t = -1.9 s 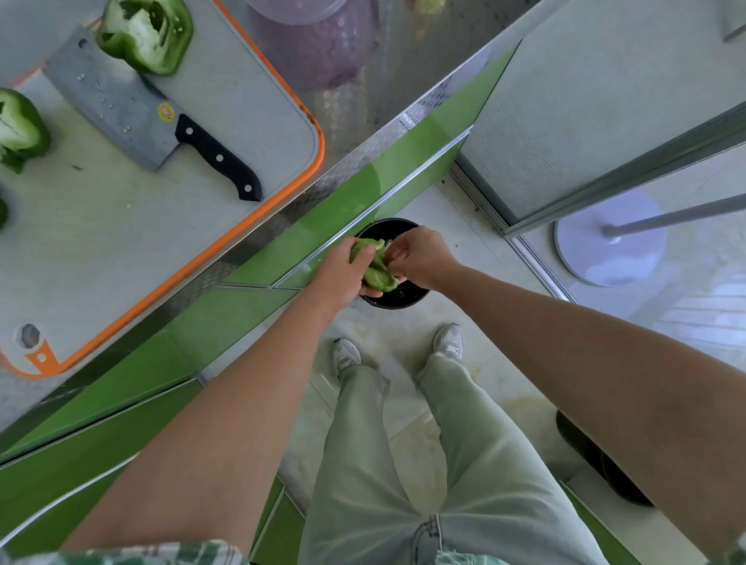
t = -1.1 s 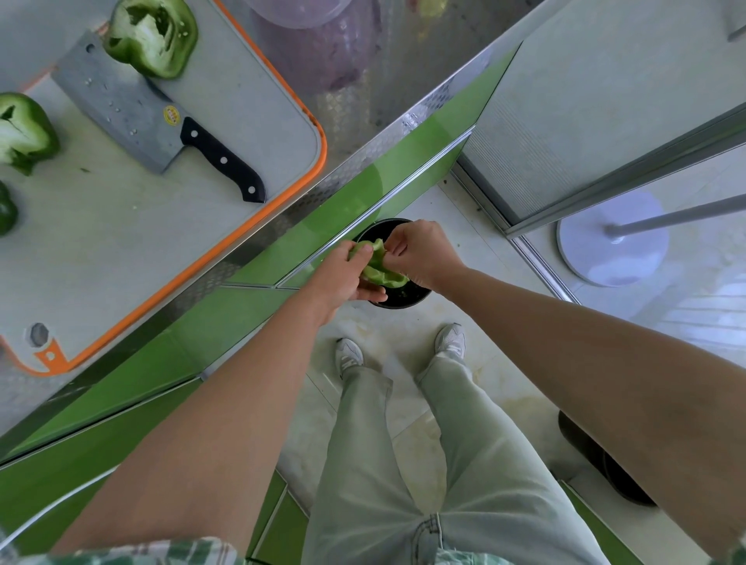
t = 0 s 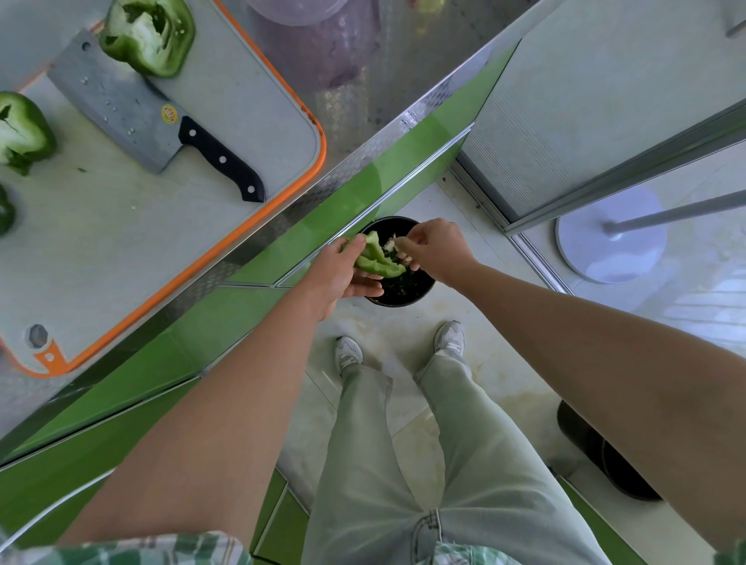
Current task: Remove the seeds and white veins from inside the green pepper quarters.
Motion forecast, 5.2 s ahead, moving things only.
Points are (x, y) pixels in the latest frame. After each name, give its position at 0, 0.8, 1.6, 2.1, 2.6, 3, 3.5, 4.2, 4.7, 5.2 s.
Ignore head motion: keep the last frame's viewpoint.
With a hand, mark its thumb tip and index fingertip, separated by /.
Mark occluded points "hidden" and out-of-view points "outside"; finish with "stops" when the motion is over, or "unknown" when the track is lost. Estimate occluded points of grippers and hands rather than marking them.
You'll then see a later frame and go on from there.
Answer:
green pepper quarter: (375, 257) (369, 261) (361, 250) (360, 244) (365, 248) (367, 248) (257, 234) (45, 242) (34, 250) (34, 250)
cleaver with black handle: (149, 118) (149, 118) (149, 118) (149, 118) (149, 118) (149, 118) (149, 118) (149, 118) (149, 118) (171, 116)
left hand: (362, 238)/(372, 253) (358, 237)/(363, 247) (346, 238)/(346, 227) (342, 235)/(342, 228) (348, 233)/(349, 238) (351, 237)/(354, 242) (209, 226)/(224, 219) outside outside (70, 94)/(74, 84)
right hand: (401, 241)/(401, 254) (401, 239)/(387, 238) (403, 241)/(394, 244) (397, 233)/(400, 251) (396, 230)/(381, 232) (378, 226)/(400, 235) (308, 190)/(323, 191) (121, 206)/(124, 195) (138, 193)/(150, 194) (199, 143)/(209, 136)

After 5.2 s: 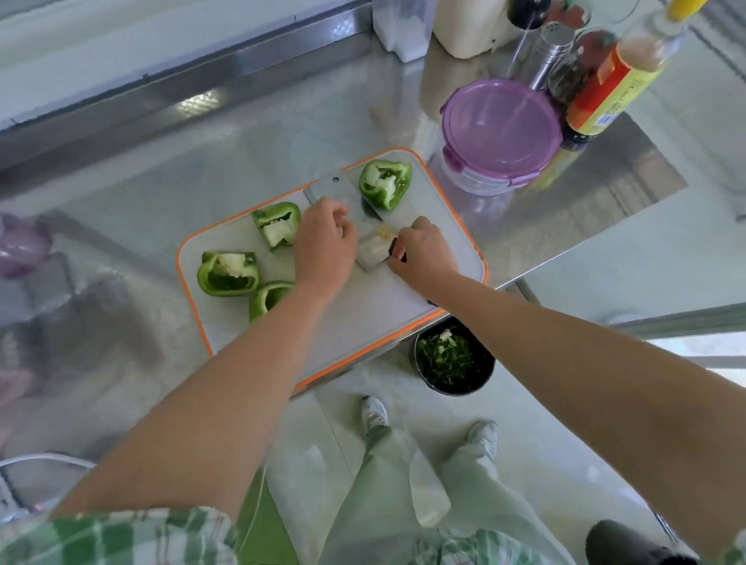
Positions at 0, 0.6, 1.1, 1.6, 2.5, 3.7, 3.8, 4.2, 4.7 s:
green pepper quarter: (385, 184) (392, 191) (388, 224) (438, 308) (405, 297) (533, 355) (524, 359) (510, 361) (507, 358)
cleaver with black handle: (373, 231) (401, 253) (445, 250) (496, 290) (426, 250) stops
left hand: (345, 218)/(343, 211) (379, 173)/(388, 160) (373, 229)/(361, 213) (438, 318)/(413, 289) (411, 305)/(389, 274) (532, 333)/(513, 328) (521, 340)/(501, 337) (506, 341)/(486, 342) (515, 362)/(491, 345)
right hand: (397, 256)/(400, 251) (421, 275)/(426, 236) (463, 280)/(467, 271) (520, 314)/(523, 312) (450, 271)/(454, 250) (557, 334)/(550, 335) (547, 337)/(545, 339) (514, 380)/(508, 367) (515, 376)/(511, 368)

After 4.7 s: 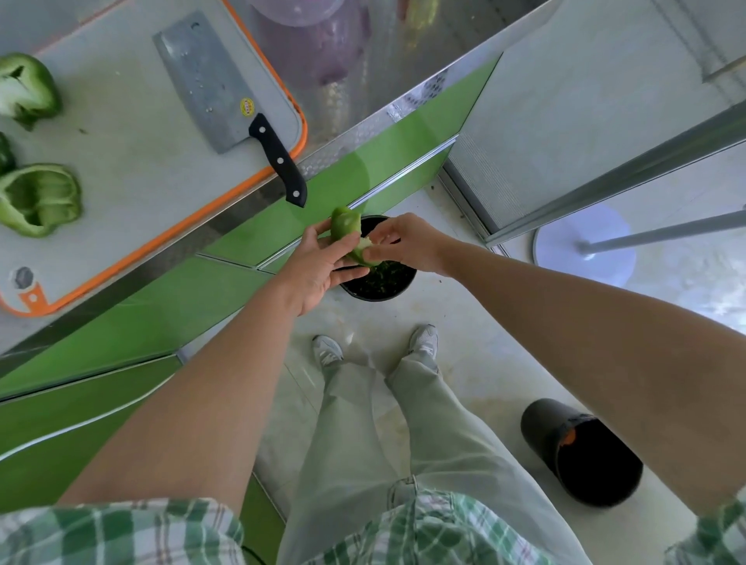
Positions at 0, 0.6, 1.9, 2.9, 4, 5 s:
green pepper quarter: (351, 234) (341, 234) (346, 243) (354, 251) (355, 238) (352, 234)
left hand: (359, 237)/(344, 225) (355, 230)/(326, 228) (345, 234)/(340, 231) (351, 249)/(368, 250) (353, 249)/(352, 250) (349, 248)/(348, 242)
right hand: (361, 253)/(364, 248) (355, 240)/(365, 247) (383, 230)/(383, 237) (369, 247)/(364, 238) (374, 238)/(365, 227) (358, 226)/(358, 220)

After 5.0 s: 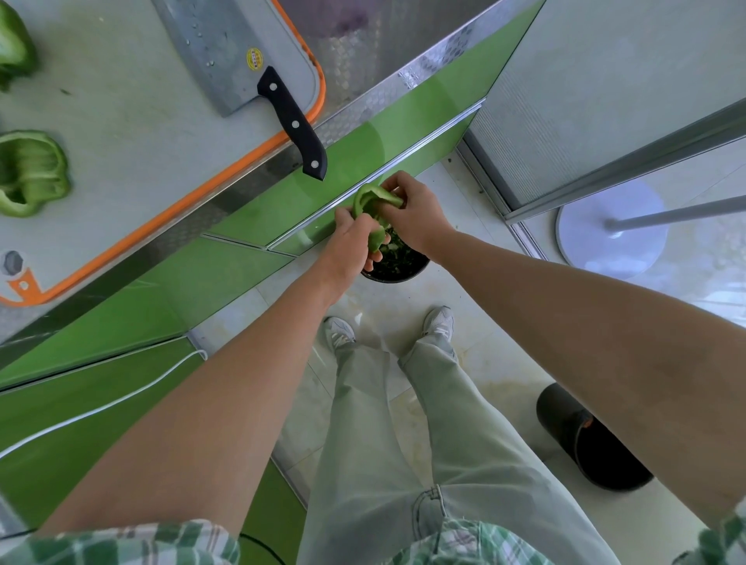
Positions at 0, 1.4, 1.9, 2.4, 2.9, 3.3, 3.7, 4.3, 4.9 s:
green pepper quarter: (374, 212) (361, 213) (362, 211) (359, 212) (356, 210) (359, 210) (351, 204) (358, 204) (371, 205)
left hand: (371, 227)/(370, 221) (350, 231)/(358, 226) (347, 230)/(355, 225) (345, 226)/(353, 225) (351, 227)/(355, 225) (348, 228)/(357, 221) (348, 227)/(351, 215) (363, 228)/(353, 209) (374, 230)/(367, 208)
right hand: (381, 202)/(381, 195) (379, 219)/(374, 203) (385, 212)/(377, 201) (393, 219)/(377, 208) (380, 218)/(377, 207) (380, 212)/(375, 206) (384, 204)/(382, 221) (360, 216)/(372, 228) (378, 221)/(380, 229)

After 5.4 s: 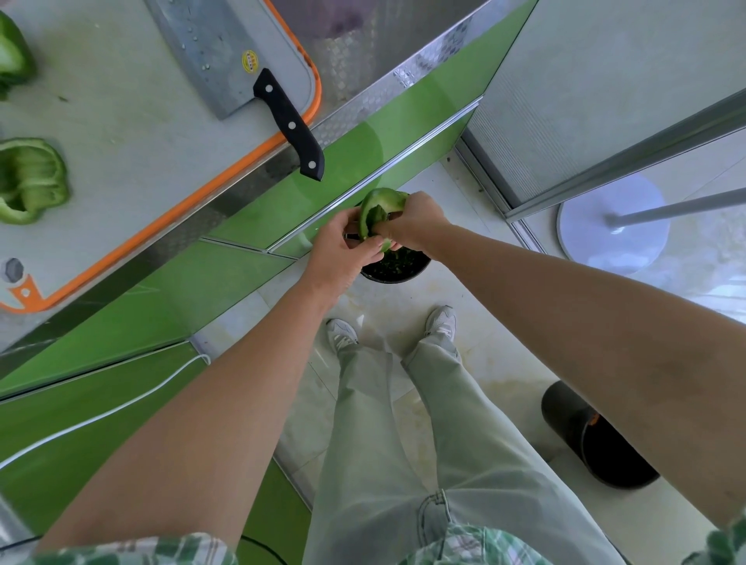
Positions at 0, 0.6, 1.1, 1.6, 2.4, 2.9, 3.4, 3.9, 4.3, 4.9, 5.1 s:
green pepper quarter: (380, 212) (368, 215) (382, 210) (379, 214) (362, 213) (363, 209) (364, 204) (374, 209) (369, 224) (362, 213) (362, 214)
left hand: (385, 241)/(382, 219) (373, 240)/(369, 227) (392, 240)/(377, 220) (382, 231)/(382, 227) (363, 233)/(372, 227) (364, 232)/(370, 220) (370, 235)/(374, 214) (381, 243)/(386, 221) (369, 217)/(368, 227) (362, 230)/(352, 212) (363, 231)/(352, 212)
right hand: (377, 230)/(392, 231) (369, 222)/(381, 235) (380, 219)/(400, 217) (394, 214)/(394, 225) (392, 210)/(394, 205) (418, 221)/(404, 209) (361, 217)/(368, 215) (362, 226)/(371, 224) (369, 245)/(376, 250) (398, 222)/(408, 220) (388, 205)/(388, 207)

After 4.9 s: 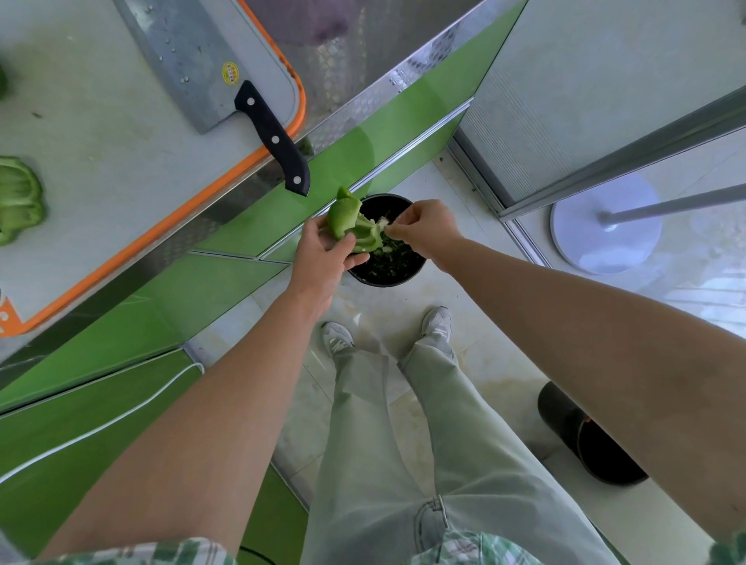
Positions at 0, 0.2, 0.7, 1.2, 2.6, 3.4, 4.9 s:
green pepper quarter: (352, 222) (352, 223) (352, 230) (351, 229) (382, 247) (350, 226) (351, 216)
left hand: (352, 240)/(342, 222) (354, 241)/(342, 222) (349, 250)/(345, 229) (348, 250)/(341, 226) (379, 221)/(380, 237) (349, 224)/(347, 218) (341, 225)/(351, 219)
right hand: (389, 230)/(399, 228) (379, 213)/(379, 215) (388, 216)/(386, 222) (374, 217)/(378, 223) (391, 219)/(384, 219) (379, 234)/(380, 226) (377, 220)/(373, 216)

